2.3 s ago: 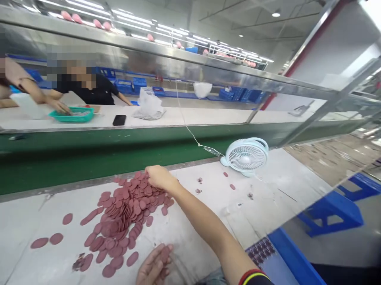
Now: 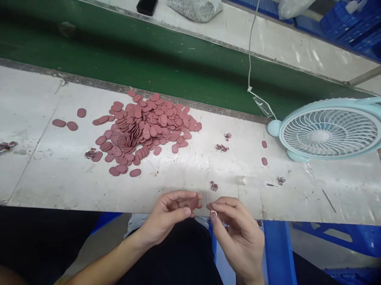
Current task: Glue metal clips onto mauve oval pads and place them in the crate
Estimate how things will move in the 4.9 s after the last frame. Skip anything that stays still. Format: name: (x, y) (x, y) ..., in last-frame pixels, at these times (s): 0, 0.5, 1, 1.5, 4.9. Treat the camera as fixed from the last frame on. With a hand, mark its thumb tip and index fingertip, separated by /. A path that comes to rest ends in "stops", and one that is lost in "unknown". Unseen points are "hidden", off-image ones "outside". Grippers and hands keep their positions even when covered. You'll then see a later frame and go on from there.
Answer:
mauve oval pad: (193, 203) (201, 211) (206, 215) (211, 221) (273, 242)
metal clip: (211, 210) (206, 211) (211, 215) (215, 220) (271, 240)
left hand: (193, 209)/(196, 195) (199, 221)/(201, 205) (204, 222)/(205, 223) (208, 229)/(209, 230) (176, 178)/(179, 174)
right hand: (214, 216)/(212, 207) (207, 218)/(205, 210) (212, 220)/(211, 214) (215, 224)/(215, 220) (276, 236)/(271, 234)

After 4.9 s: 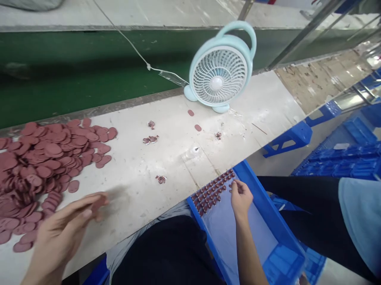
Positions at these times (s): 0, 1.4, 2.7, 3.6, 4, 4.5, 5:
mauve oval pad: (98, 203) (134, 222) (124, 222) (113, 219) (114, 221) (115, 229) (119, 226)
metal clip: (160, 180) (160, 180) (160, 180) (155, 191) (147, 203) (135, 218) (136, 217)
clear glue bottle: (192, 154) (193, 205) (193, 156) stops
left hand: (96, 205)/(99, 198) (126, 224)/(139, 207) (119, 223)/(127, 210) (109, 222)/(116, 209) (111, 225)/(115, 212) (113, 234)/(112, 223) (118, 231)/(121, 232)
right hand: (233, 181)/(232, 181) (157, 218)/(162, 198) (188, 155)/(179, 155) (148, 196)/(146, 190) (145, 211)/(129, 209) (127, 227)/(117, 226) (120, 230)/(120, 225)

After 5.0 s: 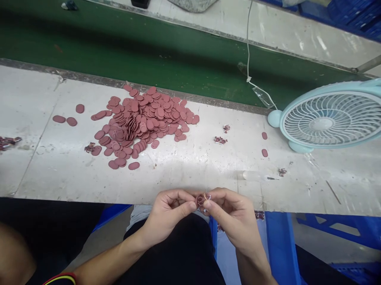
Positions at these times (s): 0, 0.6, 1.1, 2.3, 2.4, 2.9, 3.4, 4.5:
mauve oval pad: (201, 201) (203, 199) (240, 202) (248, 232) (248, 231) (268, 233) hidden hidden
metal clip: (204, 200) (209, 199) (246, 206) (252, 233) (251, 232) (274, 235) hidden hidden
clear glue bottle: (252, 176) (252, 176) (252, 176) (252, 176) (252, 176) (252, 176) (255, 177) (242, 201)
mauve oval pad: hidden hidden hidden (190, 168) (187, 170) (180, 169) (191, 189) (212, 209)
small bunch of mauve oval pads: hidden hidden (181, 133) (184, 166) stops
left hand: (196, 204)/(198, 206) (199, 204)/(200, 208) (193, 152)/(193, 134) (194, 171)/(191, 165) (192, 171)/(187, 165) (184, 171)/(180, 163) (190, 189)/(194, 178) (211, 212)/(209, 207)
right hand: (204, 205)/(204, 201) (209, 200)/(207, 197) (250, 204)/(245, 201) (247, 230)/(248, 227) (248, 229)/(247, 227) (266, 232)/(264, 231) (273, 179)/(258, 169) (256, 200)/(234, 192)

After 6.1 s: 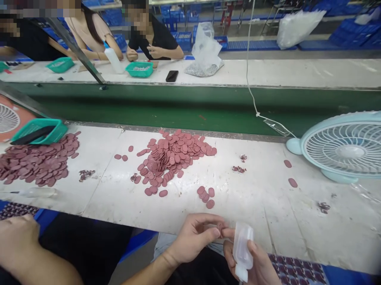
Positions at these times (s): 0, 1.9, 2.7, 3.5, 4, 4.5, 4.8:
clear glue bottle: (242, 249) (282, 266) (280, 209) stops
mauve oval pad: (220, 226) (226, 236) (219, 229) (207, 220) (200, 216) (205, 220) (214, 224)
metal clip: hidden hidden hidden (236, 170) (240, 203) (250, 215) (243, 231)
metal clip: (239, 169) (239, 169) (239, 169) (235, 170) (239, 203) (239, 213) (239, 213)
left hand: (220, 231)/(224, 221) (221, 235)/(224, 228) (215, 228)/(217, 221) (203, 219)/(207, 212) (196, 214)/(201, 210) (201, 217)/(206, 212) (210, 222)/(215, 217)
right hand: (249, 248)/(233, 236) (266, 261)/(262, 236) (289, 212)/(279, 202) (230, 166)/(237, 154) (249, 212)/(239, 195) (249, 216)/(251, 218) (243, 236)/(240, 224)

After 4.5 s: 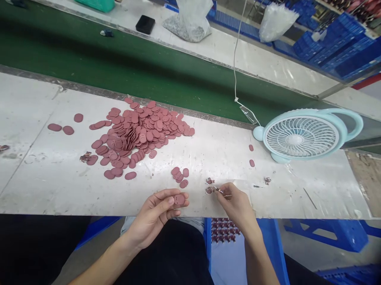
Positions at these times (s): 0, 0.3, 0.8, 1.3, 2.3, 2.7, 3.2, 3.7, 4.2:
mauve oval pad: (179, 199) (188, 203) (192, 208) (195, 211) (199, 211) (200, 207) (269, 241) (246, 246) (243, 242)
small bunch of mauve oval pads: (180, 177) (180, 177) (180, 177) (180, 177) (180, 177) (180, 177) (187, 175) stops
metal clip: (218, 191) (213, 205) (206, 212) (201, 211) (202, 210) (203, 206) (268, 243) (246, 245) (242, 242)
left hand: (175, 198)/(181, 193) (184, 201)/(189, 196) (187, 207)/(192, 200) (192, 217)/(193, 207) (194, 215)/(196, 217) (196, 211)/(198, 211) (190, 179)/(191, 180) (194, 176)/(191, 173) (196, 176)/(192, 171)
right hand: (218, 192)/(220, 193) (213, 210)/(211, 200) (205, 216)/(203, 205) (203, 219)/(199, 208) (201, 219)/(200, 213) (202, 211)/(199, 205) (272, 242)/(271, 240) (245, 242)/(246, 240) (243, 239)/(244, 237)

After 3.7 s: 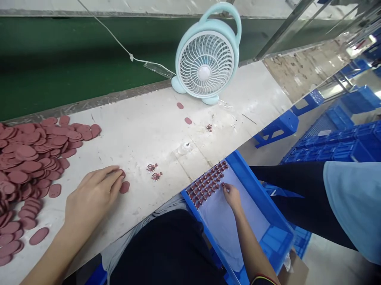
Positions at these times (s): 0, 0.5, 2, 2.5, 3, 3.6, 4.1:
small bunch of mauve oval pads: (122, 180) (123, 180) (111, 189) stops
mauve oval pad: (121, 173) (123, 172) (126, 216) (127, 216) (127, 215) (108, 217) (89, 225)
left hand: (121, 178)/(122, 176) (124, 177)/(123, 173) (119, 218)/(130, 205) (119, 218)/(130, 205) (120, 217)/(130, 204) (101, 219)/(110, 207) (81, 228)/(94, 213)

